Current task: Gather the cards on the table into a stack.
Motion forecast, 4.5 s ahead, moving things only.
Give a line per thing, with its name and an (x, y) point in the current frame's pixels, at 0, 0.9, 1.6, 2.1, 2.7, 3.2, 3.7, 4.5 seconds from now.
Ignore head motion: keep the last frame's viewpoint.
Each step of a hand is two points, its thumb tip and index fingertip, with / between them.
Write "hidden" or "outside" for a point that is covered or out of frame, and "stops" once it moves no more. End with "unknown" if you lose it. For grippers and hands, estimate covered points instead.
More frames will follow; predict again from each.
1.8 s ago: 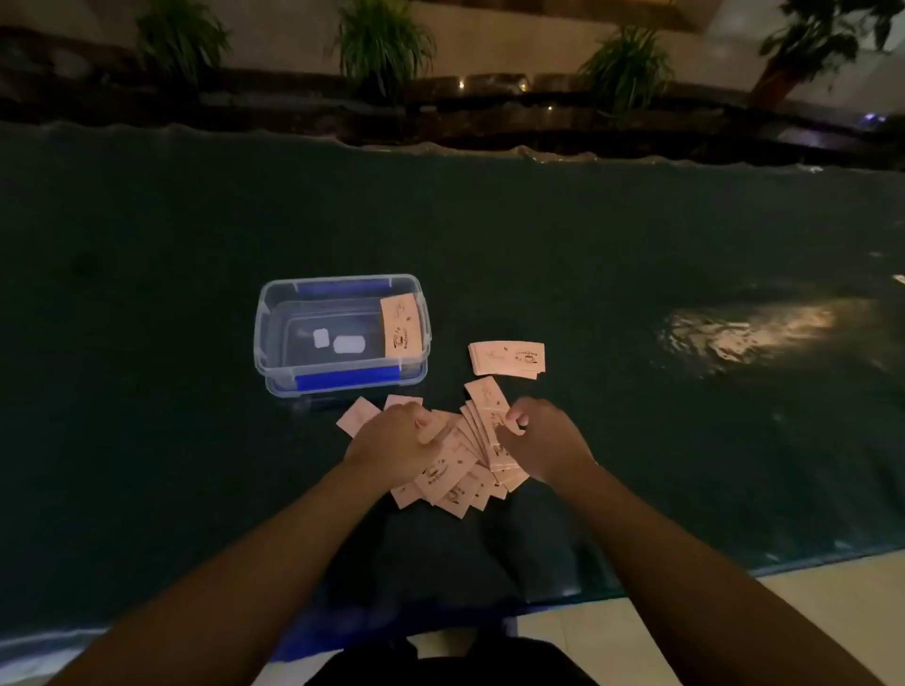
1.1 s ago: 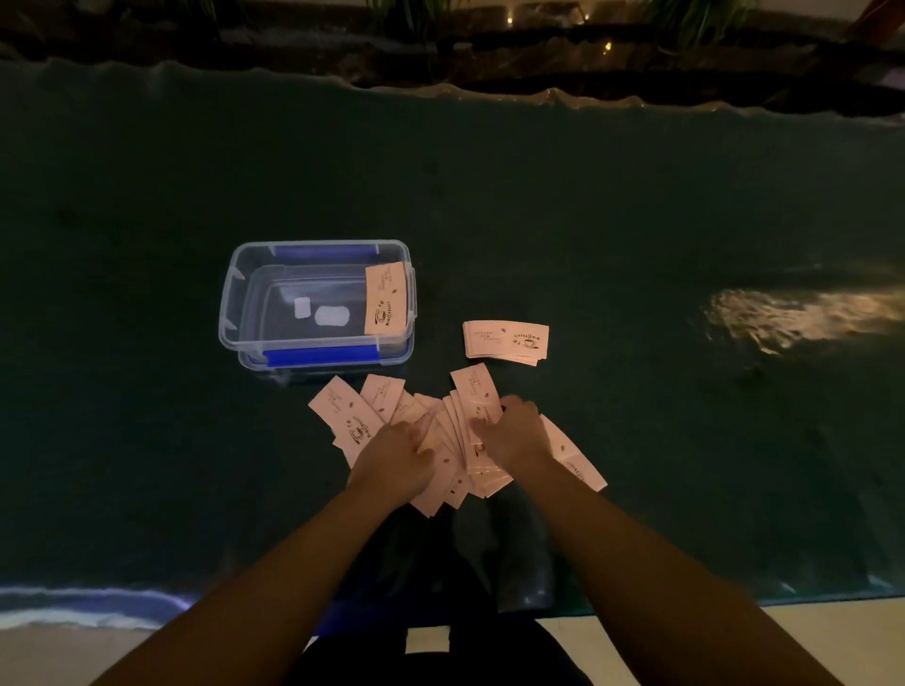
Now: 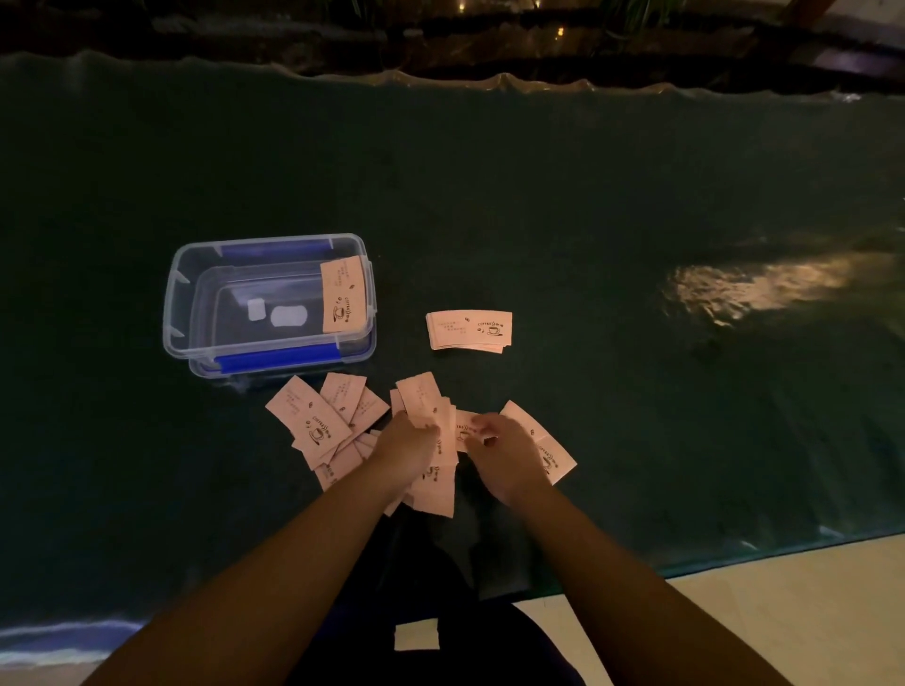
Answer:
bunch of pink cards: (428, 441) (408, 452) (404, 452) (410, 452) (435, 441) (453, 443) (466, 434) (460, 428)
left hand: (435, 431)/(424, 423) (399, 441)/(399, 443) (400, 441)/(395, 440) (402, 441)/(404, 441) (430, 437)/(425, 434) (433, 446)/(425, 412) (420, 431)/(406, 406) (430, 426)/(435, 419)
right hand: (470, 434)/(471, 420) (473, 424)/(474, 409) (438, 453)/(460, 399) (446, 446)/(493, 434) (455, 425)/(459, 435) (438, 443)/(449, 431) (456, 427)/(464, 417) (455, 419)/(470, 401)

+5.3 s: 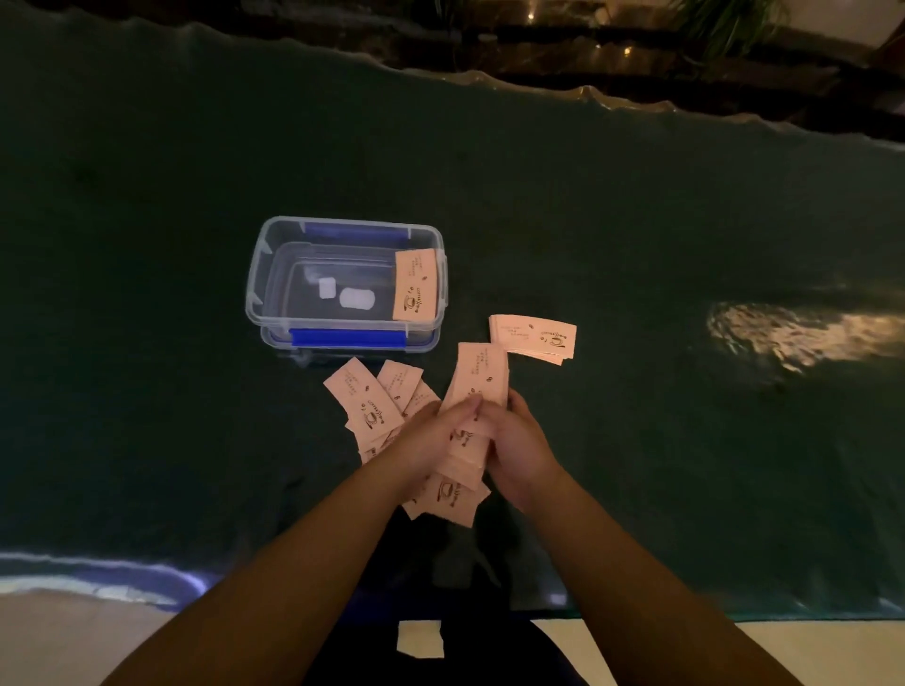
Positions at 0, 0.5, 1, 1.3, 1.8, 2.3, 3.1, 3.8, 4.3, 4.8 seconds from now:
bunch of pink cards: (474, 413) (352, 451) (321, 435) (342, 427) (351, 426) (353, 429) (365, 430) (362, 430) (346, 438) (344, 458)
left hand: (474, 393)/(470, 409) (354, 414)/(362, 423) (315, 400)/(316, 401) (336, 389)/(334, 389) (349, 392)/(345, 392) (353, 396)/(349, 393) (364, 400)/(353, 392) (371, 400)/(343, 384) (351, 409)/(325, 391) (348, 432)/(327, 415)
right hand: (465, 406)/(477, 383) (358, 415)/(350, 407) (362, 402)/(427, 365) (378, 401)/(402, 365) (417, 412)/(427, 381) (483, 396)/(472, 367) (421, 386)/(432, 362) (387, 418)/(376, 404) (401, 487)/(446, 432) (404, 477)/(425, 471)

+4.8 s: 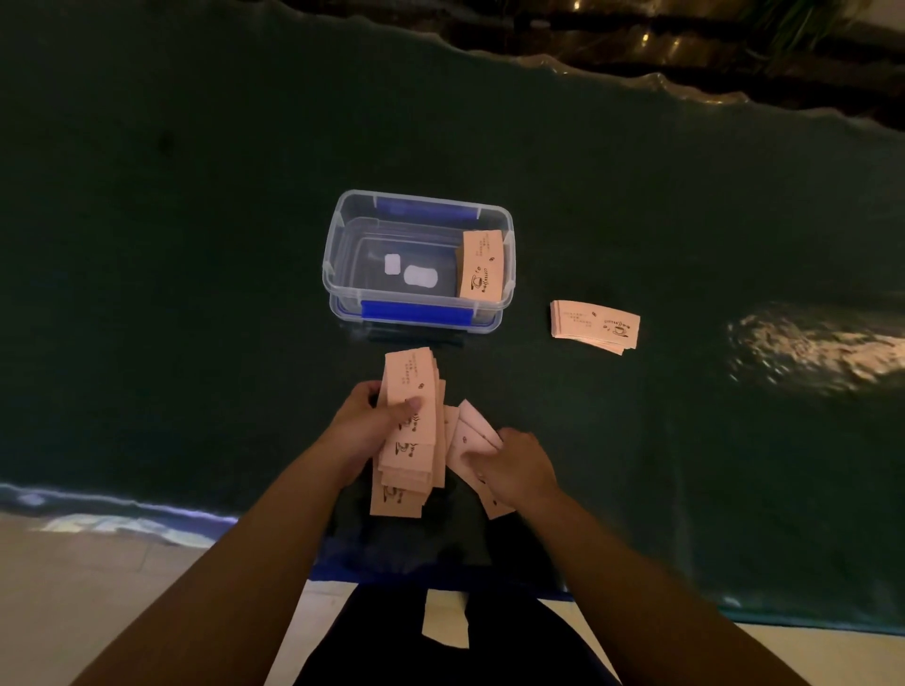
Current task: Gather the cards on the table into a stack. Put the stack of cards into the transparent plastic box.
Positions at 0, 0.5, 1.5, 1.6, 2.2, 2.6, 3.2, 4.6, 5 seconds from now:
bunch of pink cards: (409, 429) (426, 438) (444, 435) (445, 434) (491, 435) (574, 418) (619, 356) (605, 325) (593, 331)
left hand: (416, 403)/(391, 387) (419, 404)/(396, 397) (426, 413)/(417, 404) (429, 416)/(405, 402) (466, 415)/(435, 377) (549, 403)/(541, 381) (606, 356)/(588, 330) (597, 303)/(571, 316) (598, 316)/(559, 313)
right hand: (464, 453)/(483, 449) (469, 444)/(458, 434) (430, 424)/(448, 410) (432, 432)/(448, 413) (487, 446)/(486, 405) (576, 424)/(556, 392) (654, 334)/(655, 323) (620, 301)/(607, 317) (620, 320)/(599, 328)

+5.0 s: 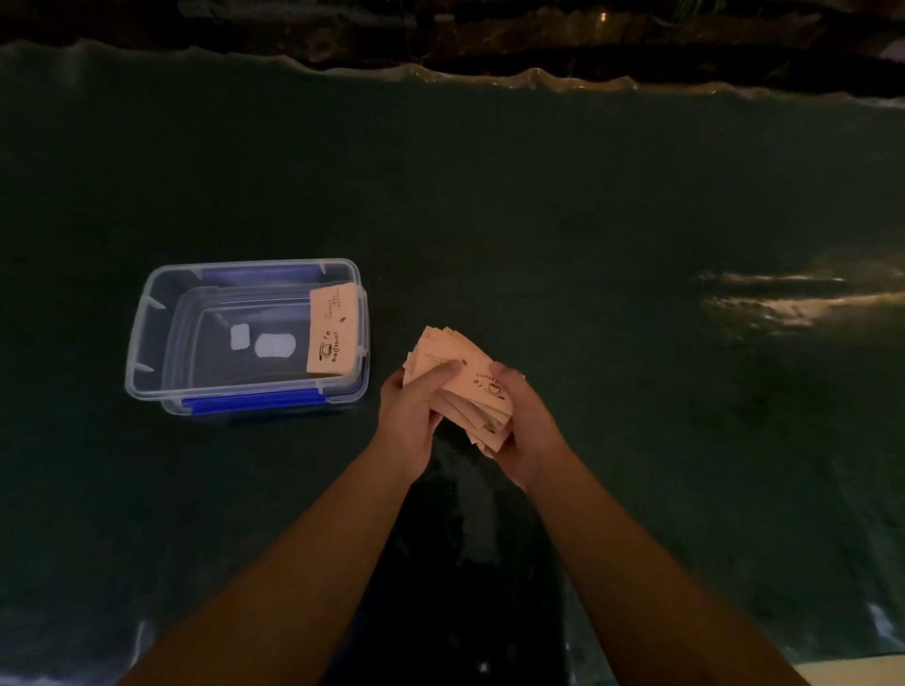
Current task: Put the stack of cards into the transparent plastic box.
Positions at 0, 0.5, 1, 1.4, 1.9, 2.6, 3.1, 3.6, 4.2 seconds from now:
bunch of pink cards: (462, 386) (471, 408) (447, 411) (447, 418) (439, 425) (440, 419) stops
left hand: (459, 373)/(431, 365) (481, 438)/(474, 381) (464, 469)/(443, 378) (470, 470)/(428, 372) (461, 464)/(418, 366) (476, 463)/(424, 361) (453, 459)/(442, 383) (458, 469)/(447, 381) (465, 470)/(435, 381)
right hand: (485, 372)/(473, 378) (480, 449)/(474, 384) (447, 474)/(469, 385) (423, 475)/(465, 385) (404, 481)/(454, 376) (449, 403)/(438, 386) (467, 356)/(443, 359) (439, 362)/(428, 368) (456, 392)/(438, 389)

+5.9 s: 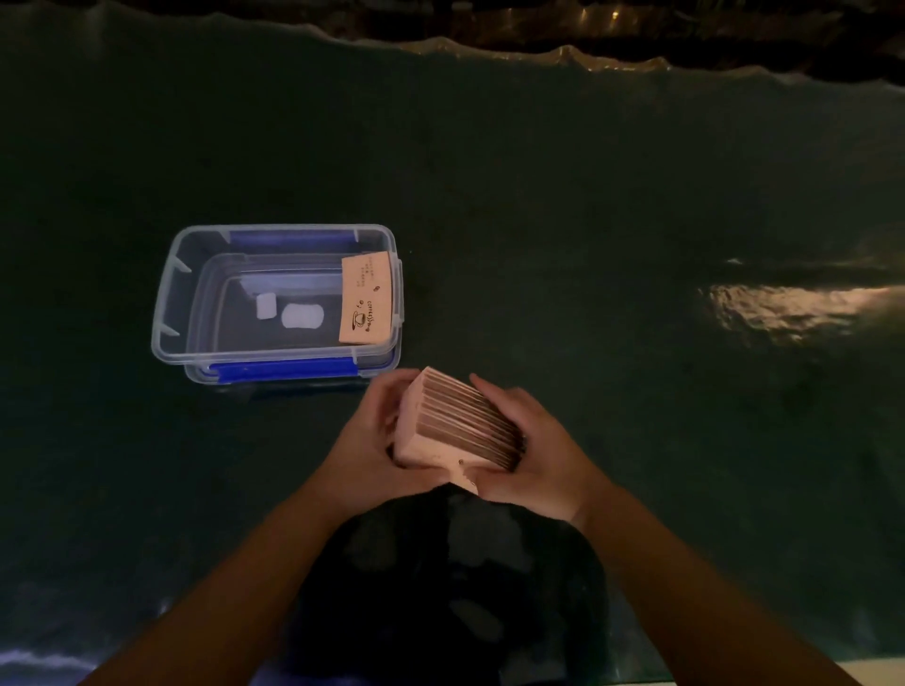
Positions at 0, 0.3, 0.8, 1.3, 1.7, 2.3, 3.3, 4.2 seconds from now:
bunch of pink cards: (455, 426) (441, 432) (438, 435) (441, 438) (437, 435) (288, 268) (298, 291) (300, 293)
left hand: (444, 493)/(436, 389) (430, 483)/(416, 397) (423, 484)/(415, 385) (422, 482)/(420, 387) (409, 482)/(401, 371) (271, 288)/(280, 264) (291, 269)/(305, 277) (290, 283)/(297, 296)
right hand: (470, 480)/(469, 378) (448, 481)/(469, 367) (457, 489)/(454, 393) (456, 489)/(459, 390) (457, 488)/(459, 388) (280, 319)/(305, 285) (306, 279)/(298, 294) (313, 295)/(323, 291)

